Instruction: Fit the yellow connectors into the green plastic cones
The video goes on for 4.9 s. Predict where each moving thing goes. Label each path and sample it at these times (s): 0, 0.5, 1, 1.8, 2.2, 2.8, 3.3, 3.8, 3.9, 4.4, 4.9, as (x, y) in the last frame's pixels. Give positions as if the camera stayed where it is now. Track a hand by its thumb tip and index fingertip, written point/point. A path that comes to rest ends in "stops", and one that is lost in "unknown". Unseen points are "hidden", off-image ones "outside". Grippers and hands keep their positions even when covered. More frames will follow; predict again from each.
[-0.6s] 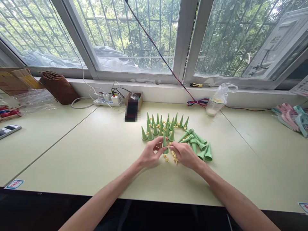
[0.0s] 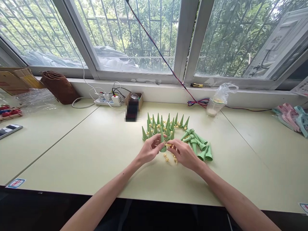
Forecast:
left hand: (166, 142)/(167, 138) (165, 142)/(167, 139) (166, 143)/(168, 141) (168, 148)/(170, 143) (167, 144)/(168, 139) (167, 146)/(169, 141) (168, 147)/(169, 141) (168, 145)/(168, 140) (168, 145)/(168, 140) (166, 143)/(166, 139) (166, 143)/(168, 140)
right hand: (169, 148)/(166, 146) (170, 148)/(167, 146) (170, 149)/(169, 148) (171, 146)/(177, 154) (169, 147)/(169, 147) (170, 147)/(173, 152) (171, 146)/(176, 154) (171, 145)/(172, 150) (170, 146)/(170, 146) stops

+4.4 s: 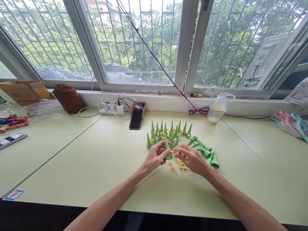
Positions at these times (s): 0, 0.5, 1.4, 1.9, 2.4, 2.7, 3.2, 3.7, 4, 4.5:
left hand: (172, 149)/(171, 146) (172, 149)/(173, 147) (172, 149)/(174, 145) (171, 149)/(174, 145) (172, 149)/(175, 142) (170, 153)/(174, 144) (170, 155)/(175, 147) (170, 155)/(176, 149) (169, 152)/(173, 145) (170, 151)/(172, 143)
right hand: (176, 154)/(172, 152) (178, 154)/(173, 152) (177, 154)/(174, 152) (178, 155)/(174, 153) (177, 153)/(176, 152) (176, 156)/(175, 155) (176, 153)/(179, 160) (175, 151)/(180, 160) (173, 153)/(173, 153) (174, 153)/(172, 151)

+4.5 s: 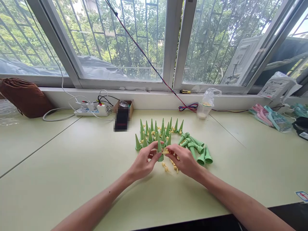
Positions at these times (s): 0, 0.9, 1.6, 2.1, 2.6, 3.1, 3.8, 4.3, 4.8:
left hand: (163, 152)/(164, 144) (161, 152)/(163, 146) (162, 153)/(162, 148) (162, 154)/(162, 149) (162, 156)/(165, 150) (162, 160)/(167, 155) (164, 151)/(164, 147) (164, 154)/(165, 151) (162, 158)/(167, 153)
right hand: (167, 154)/(165, 152) (170, 153)/(164, 150) (170, 152)/(166, 154) (170, 152)/(168, 156) (168, 155)/(171, 161) (169, 155)/(172, 163) (168, 155)/(165, 155) (168, 156)/(168, 159) (167, 152)/(172, 160)

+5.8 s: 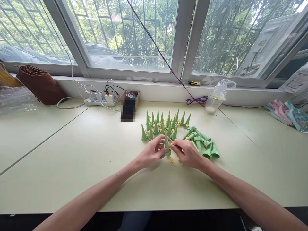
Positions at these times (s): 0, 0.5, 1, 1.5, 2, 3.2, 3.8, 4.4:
green plastic cone: (167, 146) (168, 143) (168, 143) (165, 143) (162, 141) stops
yellow connector: (170, 148) (169, 151) (169, 151) (169, 146) (166, 143) stops
left hand: (171, 146)/(171, 143) (172, 146)/(175, 142) (171, 147)/(175, 141) (167, 143)/(169, 141) (163, 145)/(164, 144) (160, 133)/(158, 139) (157, 133)/(151, 144) (155, 132)/(158, 131)
right hand: (172, 146)/(178, 153) (167, 154)/(174, 156) (168, 154)/(174, 157) (169, 148)/(171, 149) (173, 142)/(180, 148) (169, 154)/(171, 158) (169, 150)/(170, 154) (175, 140)/(170, 140)

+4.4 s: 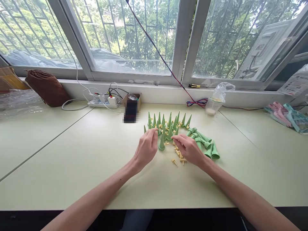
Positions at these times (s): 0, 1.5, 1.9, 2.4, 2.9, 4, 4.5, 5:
left hand: (157, 133)/(160, 132) (167, 140)/(165, 144) (169, 140)/(166, 144) (169, 140)/(166, 146) (169, 140)/(168, 144) (171, 143)/(169, 147) stops
right hand: (176, 141)/(171, 141) (177, 139)/(175, 139) (175, 142)/(173, 141) (173, 145)/(171, 144) (173, 145)/(172, 145) (173, 145)/(178, 152) (170, 149)/(171, 147) (172, 146)/(176, 154)

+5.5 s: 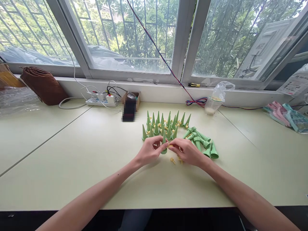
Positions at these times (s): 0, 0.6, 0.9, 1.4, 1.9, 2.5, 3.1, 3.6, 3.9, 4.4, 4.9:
right hand: (170, 147)/(169, 149) (170, 147)/(169, 150) (169, 148)/(170, 148) (169, 149)/(169, 147) (170, 148)/(170, 148) (170, 149)/(171, 149) (171, 145)/(178, 154) (170, 148)/(171, 148) (170, 148)/(172, 151) (171, 147)/(176, 154) (170, 149)/(171, 148)

